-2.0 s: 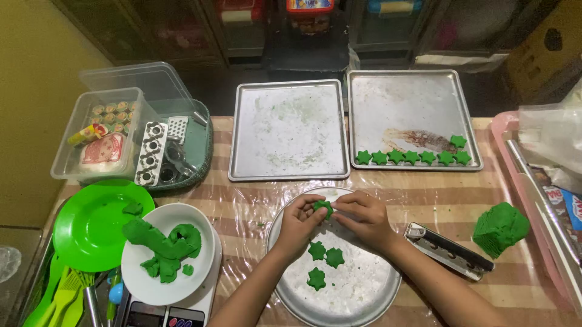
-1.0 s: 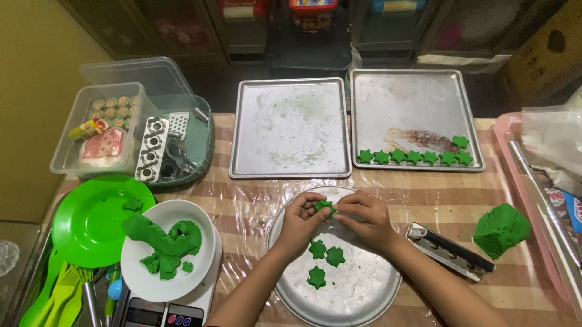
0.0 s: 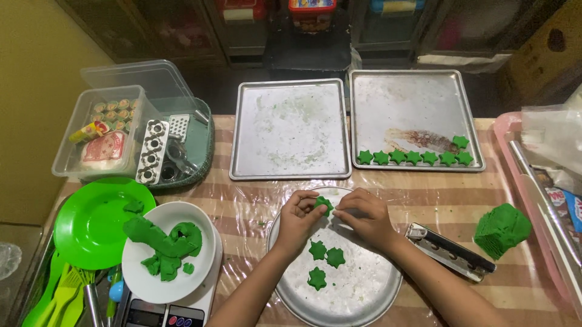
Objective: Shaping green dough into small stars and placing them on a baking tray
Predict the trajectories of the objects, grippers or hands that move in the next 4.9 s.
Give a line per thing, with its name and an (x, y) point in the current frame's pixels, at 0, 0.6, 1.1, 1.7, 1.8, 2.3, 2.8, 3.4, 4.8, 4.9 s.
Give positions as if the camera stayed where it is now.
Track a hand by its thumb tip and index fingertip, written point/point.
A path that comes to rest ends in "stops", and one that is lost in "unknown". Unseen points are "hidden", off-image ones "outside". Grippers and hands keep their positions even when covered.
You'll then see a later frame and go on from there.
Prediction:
right hand: (332, 213)/(334, 210) (337, 209)/(332, 210) (335, 211)/(334, 213) (334, 213)/(336, 209) (334, 213)/(334, 208) (337, 208)/(332, 209) (342, 202)/(340, 211) (333, 215)/(334, 208) (338, 203)/(338, 214) (338, 204)/(342, 215)

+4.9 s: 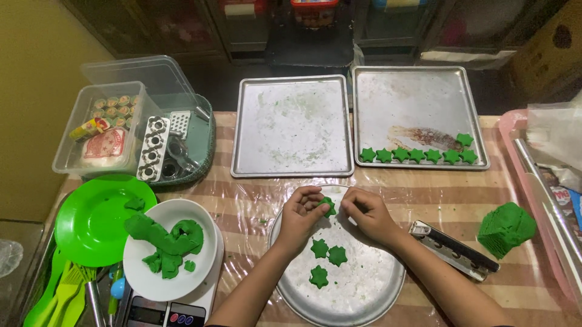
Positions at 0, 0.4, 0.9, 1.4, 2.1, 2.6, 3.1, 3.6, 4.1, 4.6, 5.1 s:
left hand: (327, 206)/(319, 190) (328, 205)/(318, 192) (329, 205)/(319, 191) (338, 213)/(329, 192) (333, 209)/(335, 204) (325, 204)/(330, 201) (325, 203)/(330, 201) (327, 204)/(331, 203) (330, 207)/(333, 204) stops
right hand: (341, 202)/(344, 213) (335, 213)/(337, 206) (338, 211)/(338, 208) (334, 212)/(337, 208) (341, 208)/(342, 209) (342, 209)/(342, 208) (338, 210)/(337, 205) (336, 210)/(337, 207) (342, 208)/(340, 206) (339, 208)/(340, 213) (344, 201)/(344, 211)

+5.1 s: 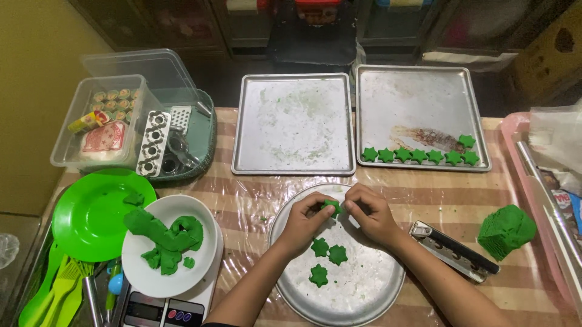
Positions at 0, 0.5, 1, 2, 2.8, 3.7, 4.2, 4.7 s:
left hand: (334, 208)/(337, 202) (330, 203)/(332, 198) (332, 205)/(331, 197) (329, 202)/(322, 191) (328, 202)/(321, 191) (328, 201)/(320, 190) (333, 207)/(326, 194) (343, 215)/(338, 206)
right hand: (346, 200)/(346, 210) (341, 206)/(339, 203) (340, 206)/(340, 204) (335, 209)/(337, 202) (338, 207)/(340, 202) (339, 205)/(339, 197) (335, 214)/(336, 202) (345, 205)/(338, 189)

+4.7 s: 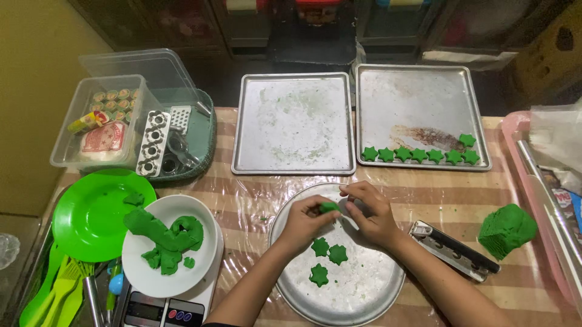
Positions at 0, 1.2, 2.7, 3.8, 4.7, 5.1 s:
left hand: (343, 215)/(339, 206) (341, 212)/(338, 207) (336, 208)/(335, 195) (332, 202)/(327, 190) (330, 201)/(320, 187) (331, 201)/(322, 186)
right hand: (345, 205)/(338, 189) (337, 216)/(337, 215) (337, 208)/(336, 201) (340, 203)/(340, 216) (338, 208)/(338, 204) (338, 208)/(338, 203)

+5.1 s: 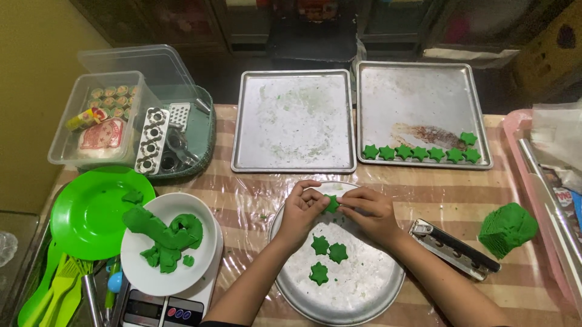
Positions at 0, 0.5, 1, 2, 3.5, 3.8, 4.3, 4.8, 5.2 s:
left hand: (331, 199)/(322, 185) (330, 199)/(321, 185) (331, 200)/(322, 186) (327, 199)/(327, 195) (335, 202)/(335, 192) (334, 202)/(333, 193) (331, 201)/(329, 193) (333, 202)/(333, 198) (334, 202)/(334, 200)
right hand: (338, 206)/(338, 201) (338, 204)/(338, 202) (333, 214)/(333, 205) (338, 209)/(339, 206) (350, 193)/(342, 206) (338, 204)/(339, 208) stops

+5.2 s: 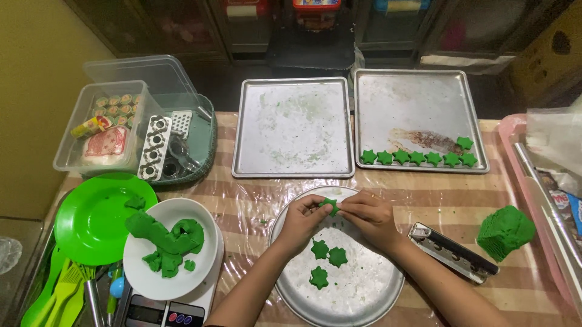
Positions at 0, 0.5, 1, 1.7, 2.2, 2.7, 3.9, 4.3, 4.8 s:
green dough star: (330, 206) (331, 204) (336, 206) (452, 142) (450, 143) (450, 143) (447, 143) stops
right hand: (339, 211)/(338, 210) (342, 205)/(342, 195) (337, 214)/(336, 199) (455, 142)/(456, 140) (458, 150)/(457, 138) (462, 150)/(451, 138) (468, 141)/(464, 134) (455, 152)/(446, 136) (458, 154)/(442, 136)

